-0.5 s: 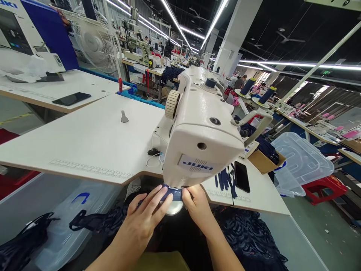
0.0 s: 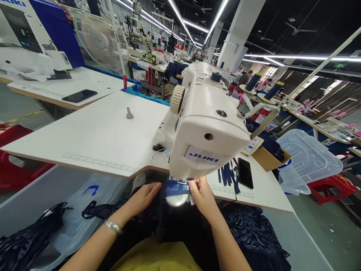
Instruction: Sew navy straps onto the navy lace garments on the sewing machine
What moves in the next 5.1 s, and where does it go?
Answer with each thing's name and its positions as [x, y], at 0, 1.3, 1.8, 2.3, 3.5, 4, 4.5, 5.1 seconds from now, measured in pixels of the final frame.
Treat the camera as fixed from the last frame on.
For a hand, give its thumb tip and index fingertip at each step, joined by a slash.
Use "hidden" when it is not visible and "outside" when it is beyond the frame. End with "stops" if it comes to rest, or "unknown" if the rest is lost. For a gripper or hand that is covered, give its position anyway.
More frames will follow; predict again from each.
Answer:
navy lace garment: [172, 202] [167, 224] [182, 215] [179, 217] [183, 228] [185, 231] [186, 227] [183, 233]
left hand: [161, 187]/[159, 196] [130, 208]/[130, 216] unknown
right hand: [191, 181]/[190, 179] [235, 204]/[233, 199] [274, 198]/[272, 200] [245, 191]/[245, 189] [190, 209]/[182, 197] [192, 209]/[184, 203] [199, 197]/[195, 202] [188, 227]/[181, 223]

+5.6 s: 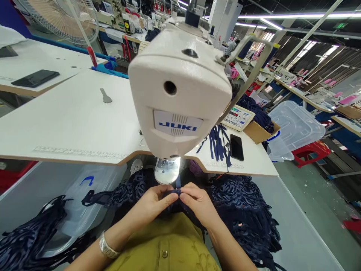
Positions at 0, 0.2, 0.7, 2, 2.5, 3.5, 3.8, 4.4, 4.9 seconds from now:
navy lace garment: [176, 202] [175, 203] [176, 201] [176, 204] [176, 205] [173, 192] [176, 191] [178, 185] [178, 183]
left hand: [175, 194]/[177, 192] [175, 194]/[176, 192] [174, 198]/[176, 194] [175, 198]/[175, 201] [171, 201]/[174, 199] [158, 189]/[173, 180] [164, 195]/[175, 183] [169, 183]/[176, 172] [171, 179]/[175, 166]
right hand: [180, 197]/[174, 195] [180, 196]/[174, 190] [178, 194]/[177, 193] [178, 195]/[177, 193] [180, 199]/[181, 203] [173, 170]/[175, 169] [174, 169]/[179, 166] [179, 158]/[180, 161] [176, 155]/[173, 156]

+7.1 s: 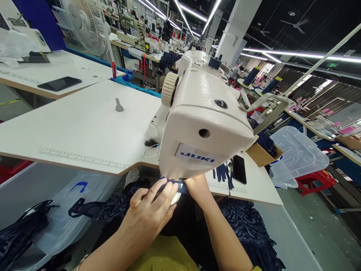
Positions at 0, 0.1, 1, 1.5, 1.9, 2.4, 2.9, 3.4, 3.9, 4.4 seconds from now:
navy lace garment: [183, 205] [183, 204] [176, 216] [176, 223] [171, 217] [176, 216] [181, 208] [182, 204] [182, 203] [176, 203]
left hand: [174, 201]/[182, 187] [174, 200]/[181, 187] [174, 204]/[175, 193] [168, 216]/[179, 205] [168, 201]/[170, 193] [163, 214]/[177, 203] [170, 204]/[179, 192] [172, 202]/[180, 190] [172, 200]/[180, 186] [172, 202]/[174, 186]
right hand: [180, 171]/[178, 172] [181, 170]/[179, 171] [180, 200]/[180, 203] [183, 213]/[180, 213] [177, 198]/[181, 208] [177, 191]/[184, 190] unknown

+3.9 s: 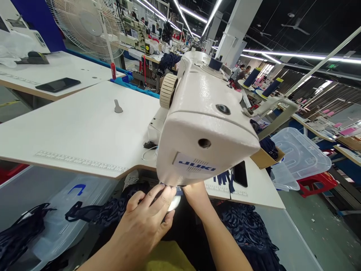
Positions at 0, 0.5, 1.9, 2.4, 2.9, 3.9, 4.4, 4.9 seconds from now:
navy lace garment: [182, 211] [169, 213] [164, 251] [171, 215] [245, 237] [257, 241] stops
navy lace garment: [107, 212] [107, 212] [107, 212] hidden hidden [146, 229] [163, 211] [169, 210]
left hand: [171, 207]/[179, 192] [171, 209]/[173, 192] [137, 214]/[142, 220] unknown
right hand: [180, 176]/[177, 181] [179, 178]/[173, 176] [208, 249]/[200, 235] [211, 208]/[210, 207] [243, 218]/[242, 223] [161, 256]/[160, 256] [182, 200]/[184, 191] [186, 190]/[181, 185]

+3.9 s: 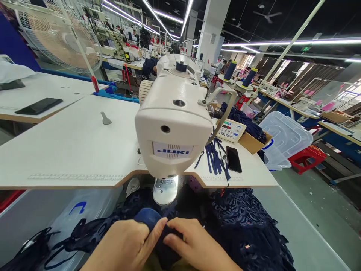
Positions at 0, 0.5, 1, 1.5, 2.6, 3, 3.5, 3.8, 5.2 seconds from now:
navy lace garment: [149, 224] [163, 205] [164, 201] [157, 200] [158, 201] [171, 204] [177, 209] [165, 216] [173, 206]
left hand: [156, 227]/[158, 234] [162, 201]/[155, 183] [160, 204]/[169, 192] [163, 203]/[169, 190] [162, 205]/[166, 189] [166, 202]/[169, 189] [134, 205]/[137, 202] [139, 209]/[155, 195] [148, 208]/[166, 191]
right hand: [165, 242]/[164, 243] [178, 193]/[180, 185] [180, 183]/[176, 180] [178, 179]/[176, 187] [179, 178]/[178, 178] [180, 191]/[181, 196] [196, 192]/[195, 193] [170, 187]/[172, 196] [179, 177]/[178, 180]

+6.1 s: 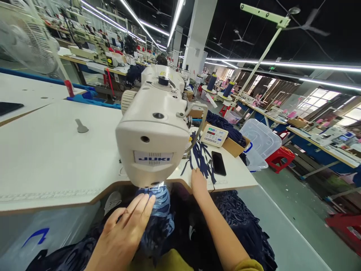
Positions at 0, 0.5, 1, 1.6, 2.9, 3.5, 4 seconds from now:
navy lace garment: [157, 218] [153, 216] [156, 218] [158, 215] [162, 210] [163, 207] [161, 206]
short navy strap: [191, 162] [193, 176] [174, 180] [169, 184] hidden hidden hidden
left hand: [135, 220]/[155, 199] [148, 251]/[153, 215] [140, 224]/[157, 210] [143, 225]/[157, 210] [155, 211]/[159, 198] [159, 208]/[159, 194] [158, 208]/[157, 194]
right hand: [196, 176]/[192, 175] [199, 193]/[196, 193] [169, 183]/[171, 185] [163, 189]/[165, 186] [161, 181]/[158, 182] [159, 180]/[156, 183] [157, 178]/[149, 175]

